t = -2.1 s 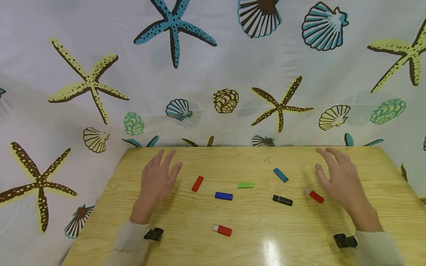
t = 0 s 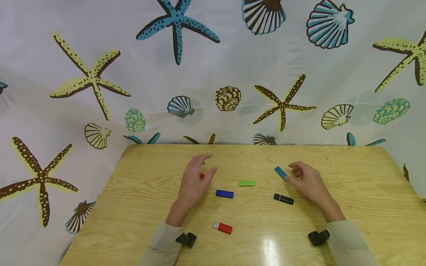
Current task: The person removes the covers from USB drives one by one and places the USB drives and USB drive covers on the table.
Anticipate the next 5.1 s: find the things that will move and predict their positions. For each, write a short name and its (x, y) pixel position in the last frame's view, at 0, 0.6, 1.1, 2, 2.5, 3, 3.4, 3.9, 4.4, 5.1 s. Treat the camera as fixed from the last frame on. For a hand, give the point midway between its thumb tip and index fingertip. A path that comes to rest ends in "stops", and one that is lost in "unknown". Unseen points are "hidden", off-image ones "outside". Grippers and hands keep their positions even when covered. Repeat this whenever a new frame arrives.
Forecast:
light blue USB drive: (283, 174) (283, 174) (281, 175) (271, 173) (265, 171) (261, 172) (258, 172) stops
light blue USB cap: (278, 169) (277, 169) (274, 171) (263, 169) (256, 168) (252, 168) (249, 169) stops
left hand: (204, 159) (211, 159) (217, 159) (228, 160) (236, 162) (239, 165) (238, 166) stops
right hand: (269, 167) (264, 169) (262, 171) (254, 169) (248, 169) (243, 169) stops

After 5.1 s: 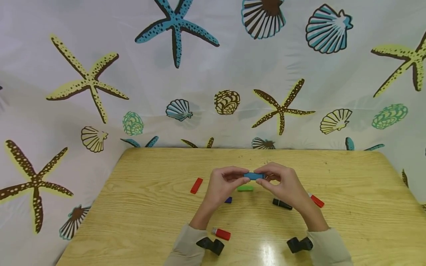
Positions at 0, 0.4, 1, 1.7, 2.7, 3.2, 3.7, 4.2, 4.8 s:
light blue USB drive: (256, 177) (256, 176) (255, 176) (256, 176) (270, 169) (270, 169) (267, 170) (264, 168) (262, 162)
light blue USB cap: (246, 175) (246, 174) (245, 175) (246, 175) (227, 167) (230, 168) (232, 170) (233, 167) (235, 161)
left hand: (234, 171) (234, 171) (233, 171) (233, 171) (217, 164) (217, 164) (220, 166) (221, 164) (223, 158)
right hand: (240, 173) (241, 172) (240, 172) (241, 172) (256, 167) (256, 166) (253, 167) (250, 165) (249, 160)

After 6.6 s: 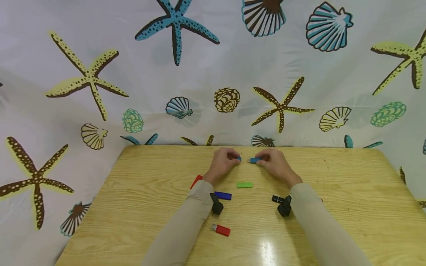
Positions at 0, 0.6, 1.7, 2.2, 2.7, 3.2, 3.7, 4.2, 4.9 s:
left hand: (227, 156) (228, 156) (227, 157) (227, 158) (226, 161) (224, 165) (216, 168) (203, 168) (191, 171)
right hand: (241, 157) (241, 157) (242, 156) (245, 156) (246, 159) (245, 163) (241, 170) (237, 173) (228, 178)

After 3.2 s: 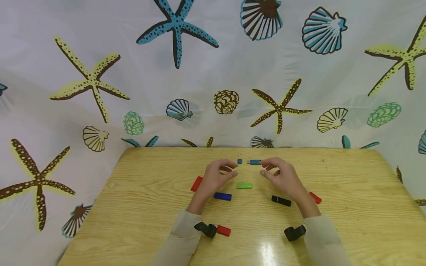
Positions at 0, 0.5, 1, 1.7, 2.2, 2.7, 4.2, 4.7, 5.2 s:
red USB drive: (196, 185) hidden hidden (197, 186) (196, 184) (198, 187) (221, 196) (226, 192) (231, 189)
red USB cap: (200, 178) (200, 178) (200, 178) (200, 178) (200, 178) (205, 184) (230, 195) (235, 192) (239, 187)
left hand: (224, 166) (216, 169) (203, 169) (191, 172) (189, 178) (192, 182) (210, 190) (215, 187) (219, 185)
right hand: (245, 164) (241, 170) (237, 174) (228, 178) (221, 183) (217, 187) (213, 190) (217, 187) (222, 183)

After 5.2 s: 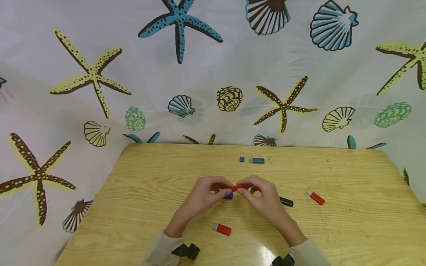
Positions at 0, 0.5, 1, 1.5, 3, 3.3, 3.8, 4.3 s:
red USB drive: (232, 188) (237, 189) (240, 195) (240, 191) (247, 189) (248, 190) (250, 187) (253, 184)
left hand: (221, 183) (224, 184) (224, 181) (222, 179) (226, 184) (227, 184) (229, 183) (231, 180)
right hand: (224, 182) (228, 178) (225, 179) (226, 181) (230, 185) (231, 185) (235, 183) (237, 180)

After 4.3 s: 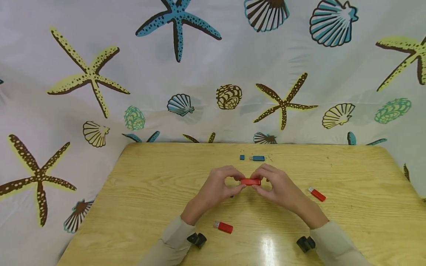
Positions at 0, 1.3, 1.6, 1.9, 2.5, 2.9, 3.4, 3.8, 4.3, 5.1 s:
red USB drive: (253, 182) (269, 172) (268, 170) (268, 167) (265, 165) (263, 163) (260, 163) (258, 165) stops
red USB cap: (244, 182) (232, 170) (233, 168) (236, 166) (239, 163) (241, 162) (241, 163) (242, 164) stops
left hand: (231, 178) (221, 166) (222, 164) (224, 162) (228, 160) stops
right hand: (237, 178) (253, 170) (252, 168) (252, 165) (249, 162) (248, 161) (245, 160) stops

